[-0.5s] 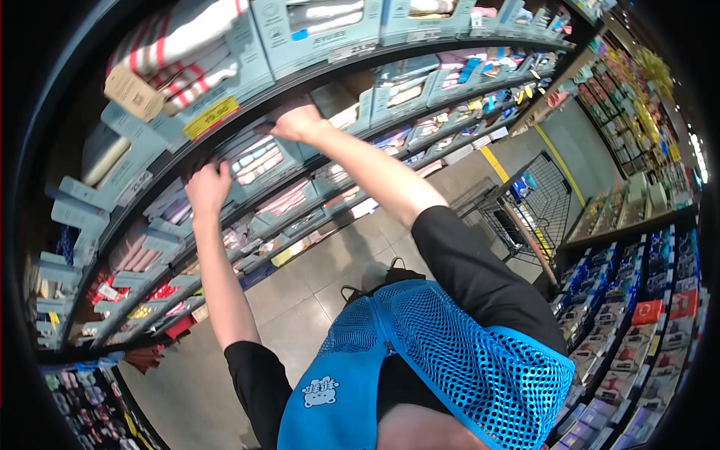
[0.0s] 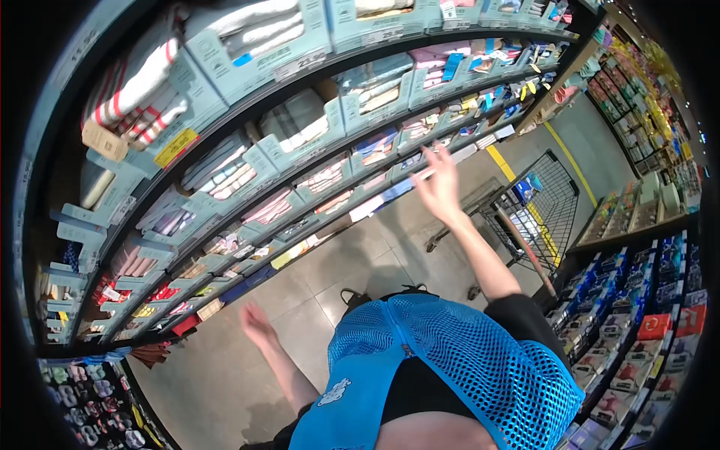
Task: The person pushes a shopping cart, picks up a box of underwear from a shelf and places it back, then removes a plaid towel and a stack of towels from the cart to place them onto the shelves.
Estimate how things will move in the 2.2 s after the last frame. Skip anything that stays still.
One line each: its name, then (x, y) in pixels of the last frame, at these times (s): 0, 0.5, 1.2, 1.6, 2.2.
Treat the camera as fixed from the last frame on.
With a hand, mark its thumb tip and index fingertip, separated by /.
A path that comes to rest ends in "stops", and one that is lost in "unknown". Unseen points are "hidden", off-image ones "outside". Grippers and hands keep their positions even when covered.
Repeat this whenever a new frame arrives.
black wire shopping cart: (526, 219) (542, 215) (529, 225) (497, 236) (467, 278)
left hand: (246, 314)/(247, 308) (378, 304)/(374, 302) (472, 245)/(470, 230) (441, 262)/(435, 246) (408, 292)/(402, 274)
right hand: (420, 178)/(431, 152) (539, 252)/(535, 264) (504, 274)/(500, 283) (471, 289)/(467, 304) (444, 315)/(447, 321)

